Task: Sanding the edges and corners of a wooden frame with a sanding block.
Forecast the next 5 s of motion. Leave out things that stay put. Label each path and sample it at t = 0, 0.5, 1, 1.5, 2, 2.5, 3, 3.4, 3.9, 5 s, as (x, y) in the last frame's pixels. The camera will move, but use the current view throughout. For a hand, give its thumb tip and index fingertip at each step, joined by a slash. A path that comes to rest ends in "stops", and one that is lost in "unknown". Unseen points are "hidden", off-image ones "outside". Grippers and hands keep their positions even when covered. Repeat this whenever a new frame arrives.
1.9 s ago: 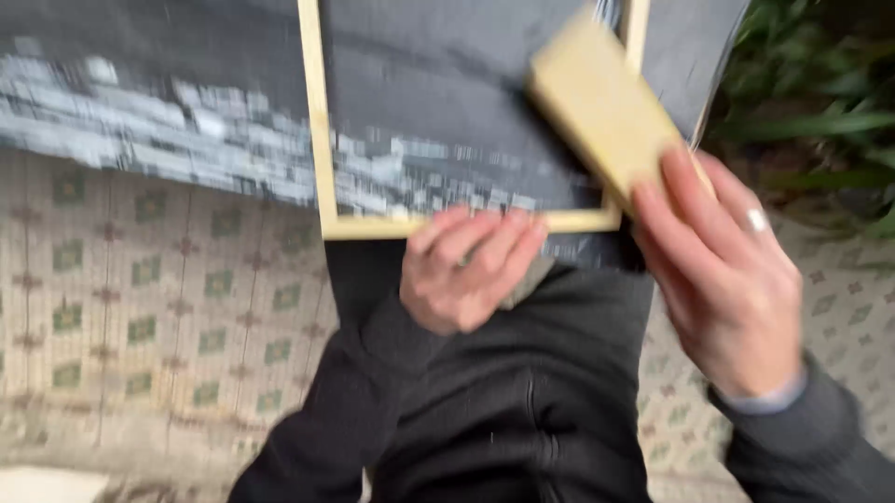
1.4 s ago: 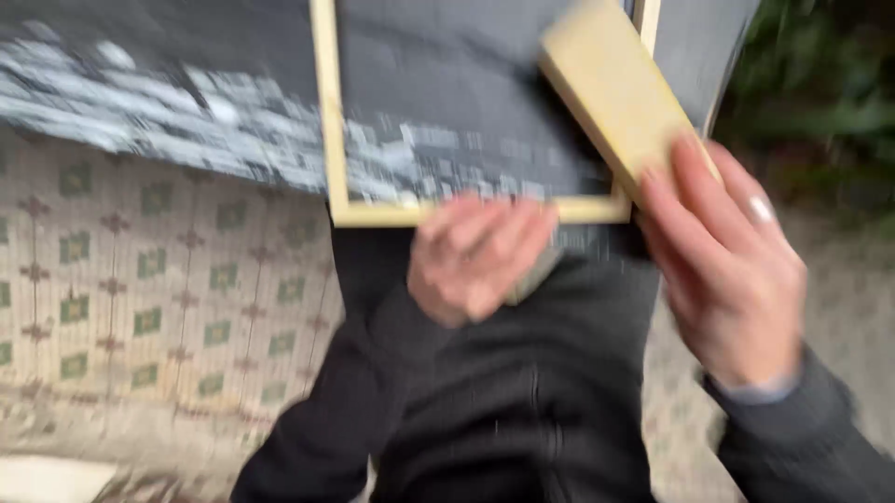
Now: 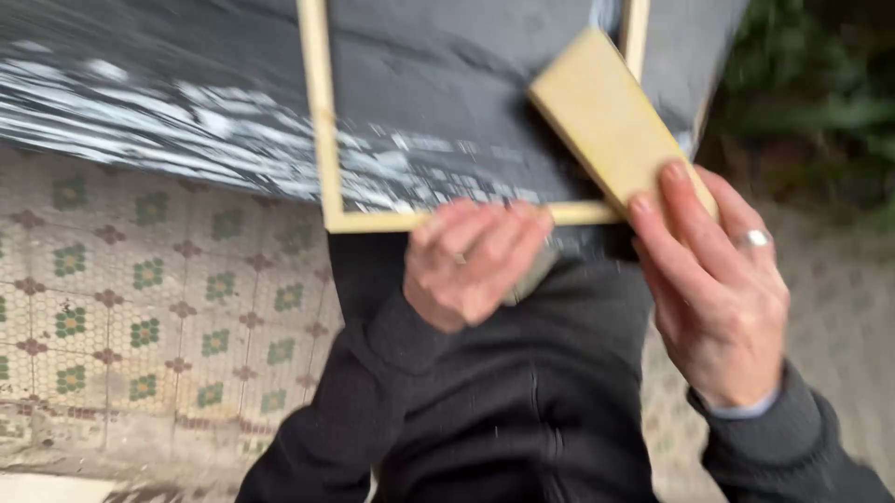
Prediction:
light wooden rectangular frame: (473, 106) (475, 109) (474, 117) (488, 126) (475, 114) (485, 116) (476, 124) (480, 126) (482, 119) (486, 114)
yellow sanding block: (622, 137) (632, 166) (619, 148) (638, 142) (636, 185) (630, 211) (603, 204) (644, 158) (641, 194) (660, 180)
left hand: (525, 234)/(546, 216) (528, 236)/(547, 219) (527, 243)/(550, 225) (530, 255)/(551, 240) (524, 242)/(542, 229) (529, 241)/(547, 225) (529, 248)/(548, 230) (526, 250)/(544, 232) stops
right hand: (650, 243)/(639, 205) (657, 252)/(648, 216) (659, 261)/(644, 217) (665, 268)/(649, 223) (665, 271)/(642, 231) (665, 294)/(642, 244) (645, 290)/(644, 245) (653, 271)/(650, 228) (641, 290)/(649, 247) (671, 285)/(671, 242)

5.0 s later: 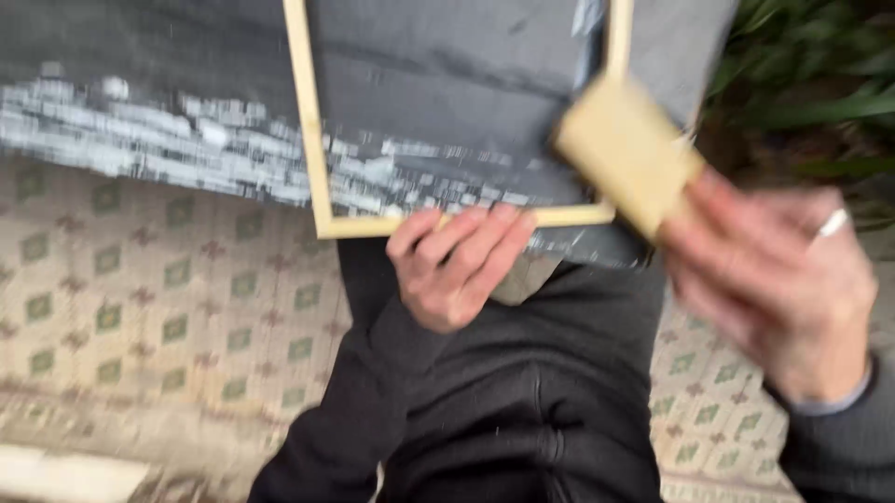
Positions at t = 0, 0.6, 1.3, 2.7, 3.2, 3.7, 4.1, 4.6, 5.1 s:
light wooden rectangular frame: (460, 109) (429, 89) (464, 72) (395, 74) (366, 100) (375, 106) (382, 77) (386, 75) (378, 73)
yellow sanding block: (640, 168) (785, 279) (742, 287) (659, 188) (566, 120) (597, 123) (604, 192) (595, 196) (578, 185)
left hand: (502, 240)/(520, 219) (546, 299)/(533, 264) (582, 281)/(579, 244) (494, 217)/(499, 203) (479, 205)/(477, 202) (476, 217)/(481, 200) stops
right hand: (656, 275)/(650, 231) (739, 335)/(754, 289) (734, 340)/(753, 302) (677, 293)/(703, 236) (619, 262)/(607, 206) (620, 254)/(616, 199) (627, 273)/(618, 225) (628, 277)/(621, 222) (625, 267)/(620, 214)

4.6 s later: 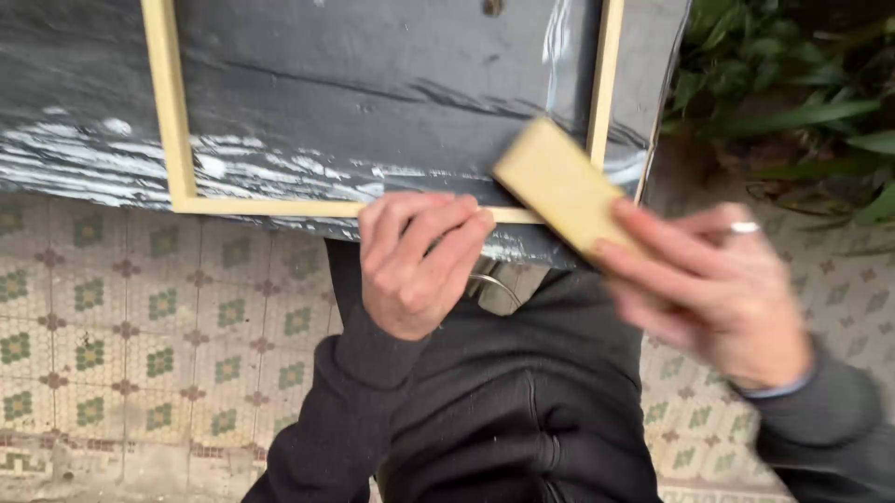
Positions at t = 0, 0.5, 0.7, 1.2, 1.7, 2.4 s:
light wooden rectangular frame: (387, 101) (380, 99) (385, 95) (389, 78) (389, 81) (393, 71)
yellow sanding block: (582, 204) (566, 194) (572, 156) (599, 143) (600, 157) (620, 158)
left hand: (479, 225)/(481, 210) (479, 224)/(483, 212) (479, 226)/(483, 213) (484, 230)/(487, 213) (486, 229)/(486, 215) (502, 249)/(509, 235)
right hand: (617, 277)/(608, 226) (613, 269)/(606, 219) (636, 258)/(620, 214) (623, 264)/(620, 210) (622, 269)/(613, 218) (635, 260)/(652, 202)

